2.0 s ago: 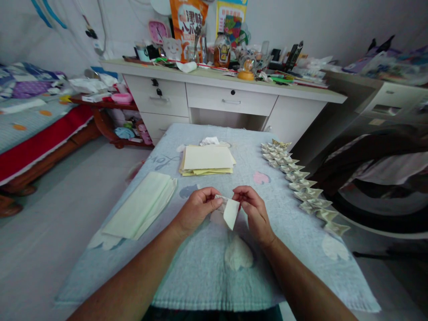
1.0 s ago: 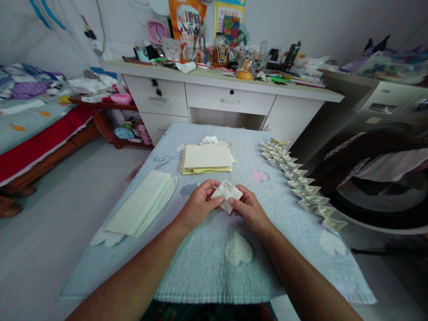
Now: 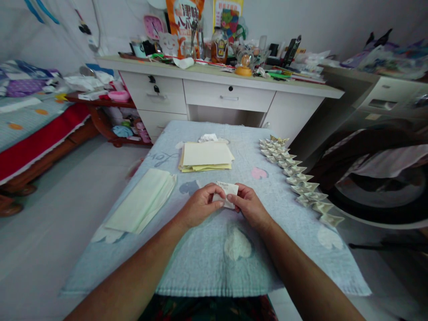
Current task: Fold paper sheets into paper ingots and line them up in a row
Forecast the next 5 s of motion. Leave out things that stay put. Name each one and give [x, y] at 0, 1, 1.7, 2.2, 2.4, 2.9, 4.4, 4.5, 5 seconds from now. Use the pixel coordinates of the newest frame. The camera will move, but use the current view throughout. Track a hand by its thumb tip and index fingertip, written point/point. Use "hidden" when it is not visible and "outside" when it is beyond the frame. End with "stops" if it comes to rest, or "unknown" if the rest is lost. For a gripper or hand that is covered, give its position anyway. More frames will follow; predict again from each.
small folded cream paper: [227, 193] [228, 194] [230, 198] [225, 195] [222, 192] [222, 194] [221, 206] stops
left hand: [224, 204]/[224, 199] [221, 205]/[226, 204] [221, 208]/[224, 210] [222, 201]/[223, 195] [223, 200]/[220, 176] [222, 194]/[218, 180] [223, 194]/[223, 196] stops
right hand: [227, 196]/[228, 195] [228, 203]/[228, 196] [225, 209]/[228, 201] [232, 195]/[235, 198] [229, 199]/[234, 202] [235, 193]/[233, 185] [226, 200]/[228, 200] stops

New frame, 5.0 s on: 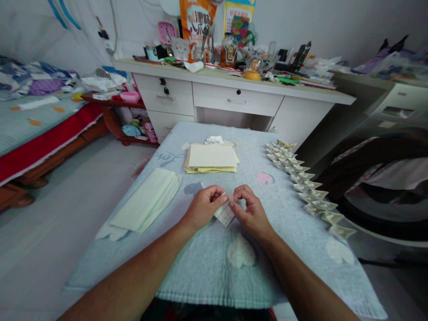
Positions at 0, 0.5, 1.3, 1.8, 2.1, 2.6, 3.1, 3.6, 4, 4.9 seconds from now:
small folded cream paper: [225, 212] [225, 212] [224, 207] [224, 206] [225, 207] [223, 208] [224, 209] [223, 210] [223, 207] [229, 203]

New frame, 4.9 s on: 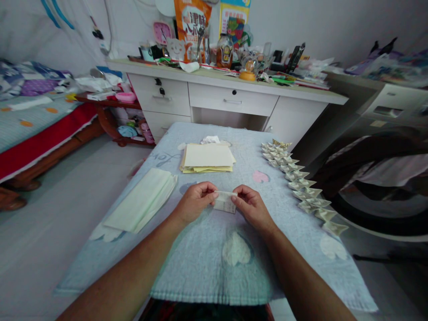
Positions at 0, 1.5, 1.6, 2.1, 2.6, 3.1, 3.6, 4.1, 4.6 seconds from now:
left hand: [219, 194]/[217, 196] [214, 191]/[216, 192] [214, 191]/[216, 192] [216, 193]/[218, 194] [217, 194]/[219, 196] [216, 192]/[217, 195] [215, 192]/[215, 193] [217, 192]/[215, 195] [220, 209]/[222, 206]

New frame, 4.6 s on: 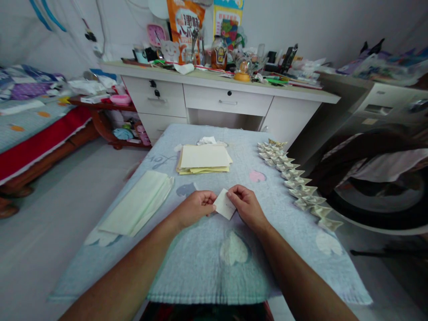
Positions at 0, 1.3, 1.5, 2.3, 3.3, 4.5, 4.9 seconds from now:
left hand: [217, 209]/[218, 207] [218, 212]/[222, 204] [220, 212]/[223, 210] [219, 214]/[220, 211] [220, 213]/[226, 209] [219, 212]/[225, 206] [215, 205]/[213, 195]
right hand: [228, 194]/[229, 197] [226, 200]/[228, 194] [226, 201]/[226, 197] [227, 205]/[222, 199] [225, 199]/[232, 192] [232, 194]/[233, 192] [225, 207]/[232, 199]

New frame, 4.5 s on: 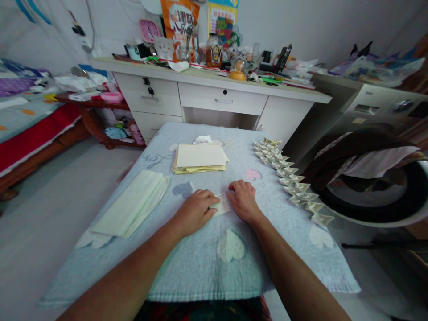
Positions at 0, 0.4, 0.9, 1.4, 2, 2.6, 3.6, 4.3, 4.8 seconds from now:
small folded cream paper: [221, 204] [217, 204] [218, 205] [217, 198] [217, 205] [217, 213] [215, 213] [216, 212] [216, 210]
left hand: [216, 210]/[222, 205] [212, 204]/[209, 194] [212, 203]/[211, 199] [212, 191]/[213, 198] [214, 198]/[214, 194] [218, 209]/[221, 203] [213, 208]/[214, 209] [212, 208]/[213, 208] [211, 212]/[213, 202]
right hand: [228, 193]/[229, 190] [222, 205]/[228, 197] [222, 205]/[225, 193] [224, 198]/[227, 202] [224, 202]/[229, 208] [225, 206]/[229, 204] [215, 218]/[221, 213] [216, 213]/[220, 207] [218, 208]/[219, 198]

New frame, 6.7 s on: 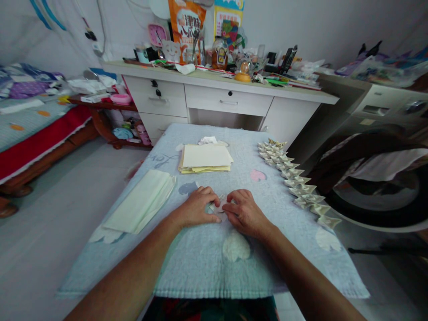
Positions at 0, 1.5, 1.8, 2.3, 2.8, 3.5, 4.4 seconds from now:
left hand: [220, 221]/[219, 209] [216, 205]/[213, 207] [215, 203]/[212, 207] [215, 203]/[212, 208] [215, 204]/[210, 207] [215, 198]/[221, 199] [214, 205]/[223, 202]
right hand: [227, 213]/[223, 213] [228, 203]/[230, 206] stops

